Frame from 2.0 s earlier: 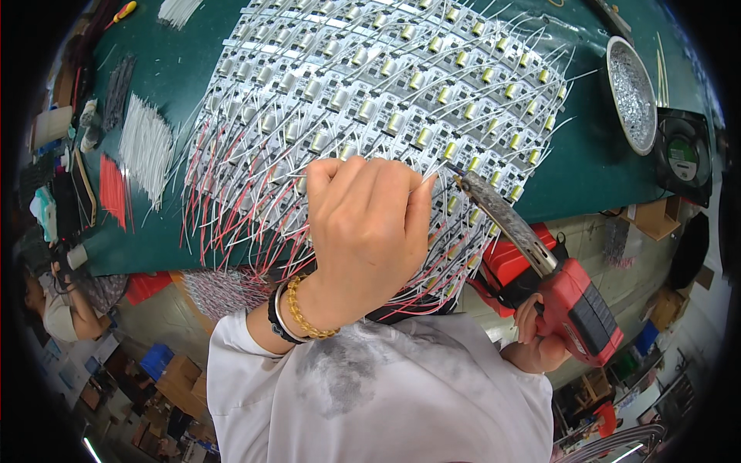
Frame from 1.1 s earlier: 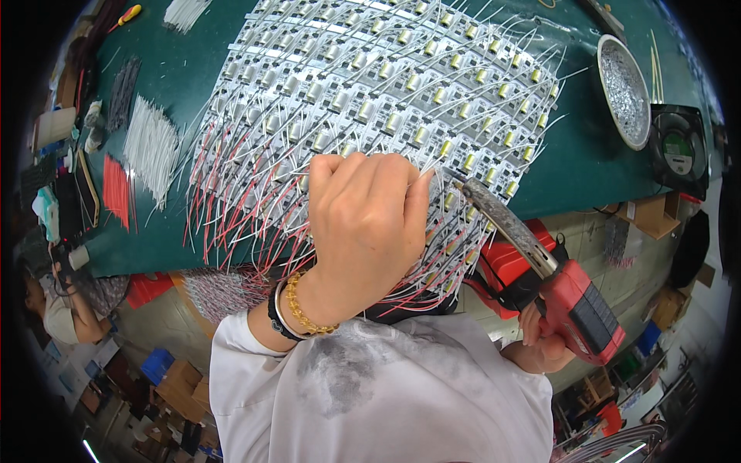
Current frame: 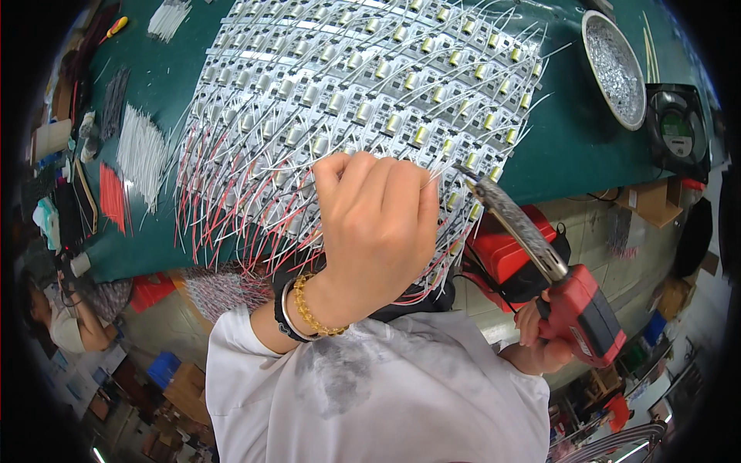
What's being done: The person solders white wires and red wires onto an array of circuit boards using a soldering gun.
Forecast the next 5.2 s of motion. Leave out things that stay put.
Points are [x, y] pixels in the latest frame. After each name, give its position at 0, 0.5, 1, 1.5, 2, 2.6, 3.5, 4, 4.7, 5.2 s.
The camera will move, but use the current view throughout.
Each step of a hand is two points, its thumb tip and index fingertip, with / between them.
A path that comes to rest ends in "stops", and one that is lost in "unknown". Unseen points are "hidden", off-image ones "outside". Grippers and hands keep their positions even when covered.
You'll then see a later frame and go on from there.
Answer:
red soldering gun: [568, 289] [555, 278] [574, 289] [579, 299] [562, 290] [581, 298] [563, 302] [581, 306] [592, 291] [595, 371]
small bunch of white wires: [437, 174] [432, 170] [419, 165] [452, 182] [450, 181] [449, 185] [472, 192] hidden hidden hidden
left hand: [424, 179]/[419, 190] [420, 179]/[417, 188] [411, 174]/[404, 180] [443, 188]/[437, 202] [440, 188]/[434, 205] [433, 186]/[431, 189] [461, 198]/[455, 218] [462, 193]/[453, 209] [118, 166]/[115, 169] [113, 172]/[110, 177]
right hand: [575, 350]/[551, 294] [545, 320]/[544, 302] [561, 356]/[553, 284] [574, 364]/[554, 296] [532, 348]/[545, 329] [564, 364]/[556, 284] [535, 355]/[549, 321] [552, 377]/[549, 293] [589, 323]/[559, 177] [516, 429]/[527, 131]

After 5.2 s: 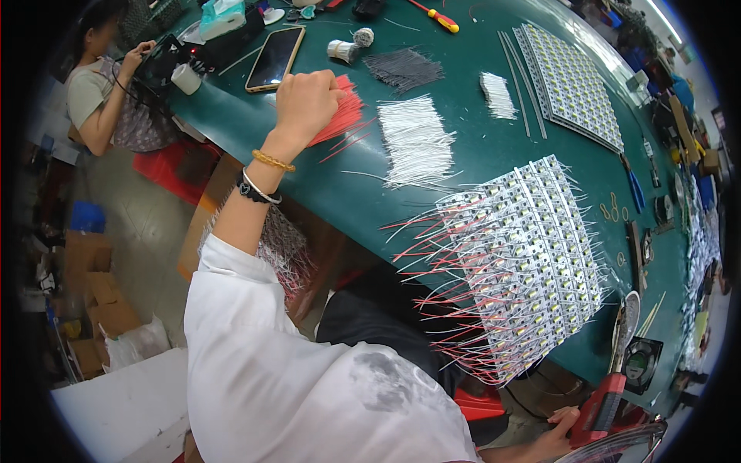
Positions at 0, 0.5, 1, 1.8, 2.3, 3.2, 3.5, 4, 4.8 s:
red soldering gun: [610, 387] [646, 356] [578, 282] [564, 285] [557, 289] [568, 287] [582, 302] [571, 304] [574, 301]
small bunch of red wires: [339, 94] [442, 128] [484, 194] [484, 192] [483, 191] [481, 188] [482, 166] [492, 206] [492, 204]
left hand: [342, 93]/[332, 91] [445, 134]/[433, 140] [492, 198]/[478, 197] [490, 196]/[478, 196] unknown
right hand: [598, 394]/[606, 328] [614, 372]/[618, 321] [569, 332]/[573, 298] [561, 329]/[549, 305] [545, 336]/[545, 309] [552, 335]/[553, 307] [574, 346]/[563, 312] [584, 342]/[567, 316] [577, 338]/[563, 314]

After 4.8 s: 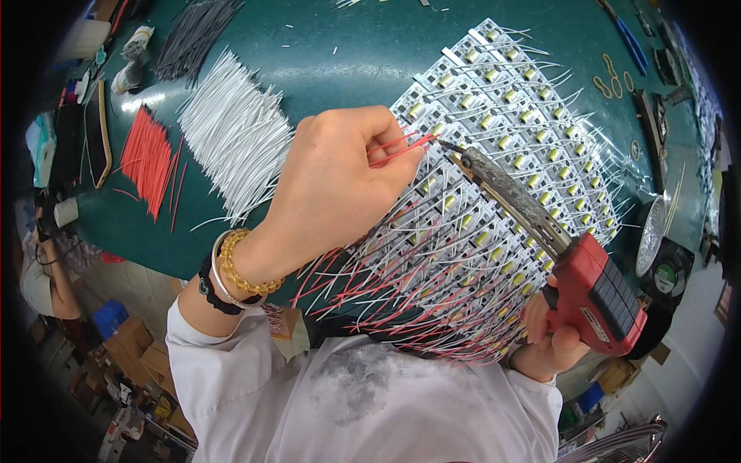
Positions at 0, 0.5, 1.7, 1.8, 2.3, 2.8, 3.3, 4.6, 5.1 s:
red soldering gun: [577, 260] hidden [579, 275] [581, 277] [589, 298] [575, 289] [576, 302] [554, 302] [555, 298]
small bunch of red wires: [398, 149] [279, 143] [427, 173] [425, 173] [449, 191] [443, 197] [440, 198] [455, 208] [454, 206]
left hand: [412, 152]/[390, 163] [318, 164]/[308, 169] [425, 173]/[413, 179] [424, 172]/[412, 177] [451, 191]/[440, 193] [444, 193]/[430, 201] [447, 193]/[428, 200] [462, 208]/[446, 215] [458, 202]/[444, 207]

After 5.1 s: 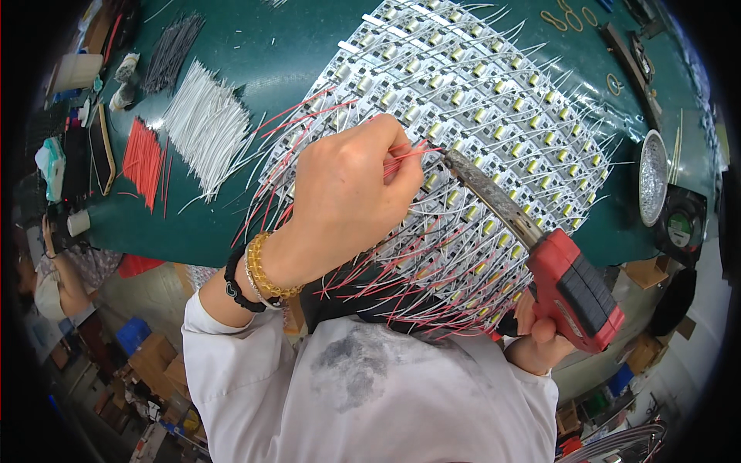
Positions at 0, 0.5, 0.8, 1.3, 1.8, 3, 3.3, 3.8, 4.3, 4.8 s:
red soldering gun: [550, 256] [555, 253] [561, 257] [574, 269] [581, 284] [561, 281] [567, 286] [566, 291] [566, 303] [583, 305]
small bunch of red wires: [405, 156] [408, 156] [409, 156] [401, 155] [427, 181] [427, 182] [418, 154] [448, 199] [451, 195] [455, 203]
left hand: [410, 153]/[395, 159] [415, 154]/[398, 159] [414, 152]/[396, 157] [411, 152]/[394, 157] [435, 175]/[415, 185] [435, 171]/[418, 181] [424, 158]/[413, 165] [442, 190]/[436, 197] [454, 190]/[437, 199] [450, 199]/[442, 203]
right hand: [527, 319]/[532, 292] [542, 312]/[543, 288] [544, 327]/[539, 289] [566, 344]/[560, 272] [568, 343]/[544, 298] [541, 348]/[547, 287] [558, 351]/[550, 283] [551, 350]/[547, 305] [530, 353]/[531, 329] [564, 369]/[563, 297]

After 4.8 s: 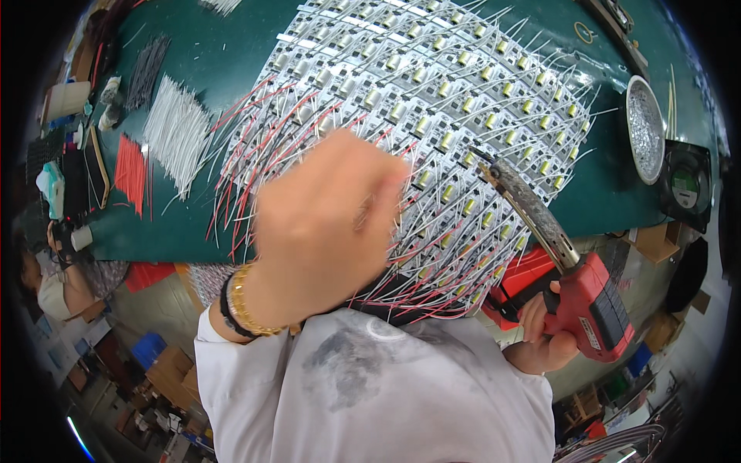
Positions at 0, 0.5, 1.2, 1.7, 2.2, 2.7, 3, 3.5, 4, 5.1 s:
red soldering gun: [580, 279] [560, 280] [562, 274] [549, 273] [557, 271] [589, 289] [577, 298] [565, 293] [574, 293] [586, 299]
small bunch of red wires: [402, 168] [437, 178] [436, 173] [433, 171] [431, 170] [418, 151] [460, 179] [460, 174] [457, 173] hidden
left hand: [397, 165]/[386, 169] [425, 175]/[418, 181] [423, 172]/[418, 178] [427, 169]/[417, 177] [428, 172]/[418, 176] [397, 169]/[393, 160] [452, 184]/[442, 195] [450, 181]/[442, 189] [449, 180]/[439, 190] [422, 207]/[423, 174]
right hand: [561, 354]/[558, 271] [543, 318]/[543, 304] [558, 335]/[547, 274] [511, 336]/[532, 301] [554, 337]/[539, 284] [569, 352]/[563, 277] [565, 363]/[559, 294] [547, 323]/[553, 315] [559, 355]/[560, 302] [566, 363]/[569, 283]

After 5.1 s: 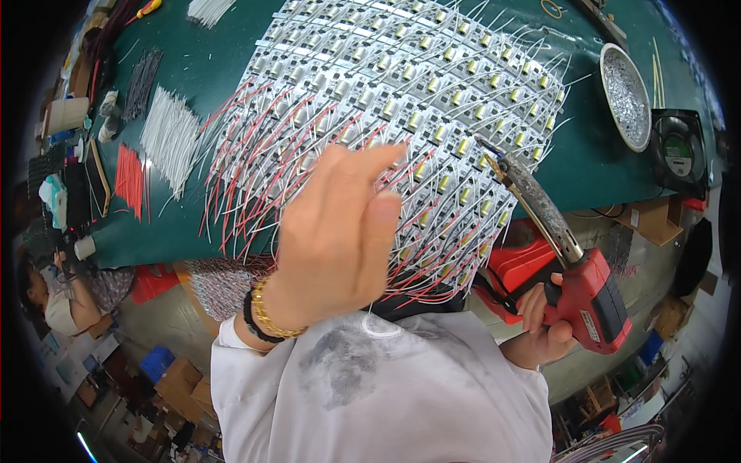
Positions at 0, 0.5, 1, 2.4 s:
red soldering gun: [582, 274] [576, 291] [564, 288] [606, 259]
left hand: [389, 185]/[385, 152] [431, 175]/[434, 177] [434, 175]/[436, 180] [435, 173]/[425, 175]
right hand: [567, 344]/[564, 260] [566, 349]/[551, 296] [541, 327]/[548, 331] [583, 331]/[571, 247]

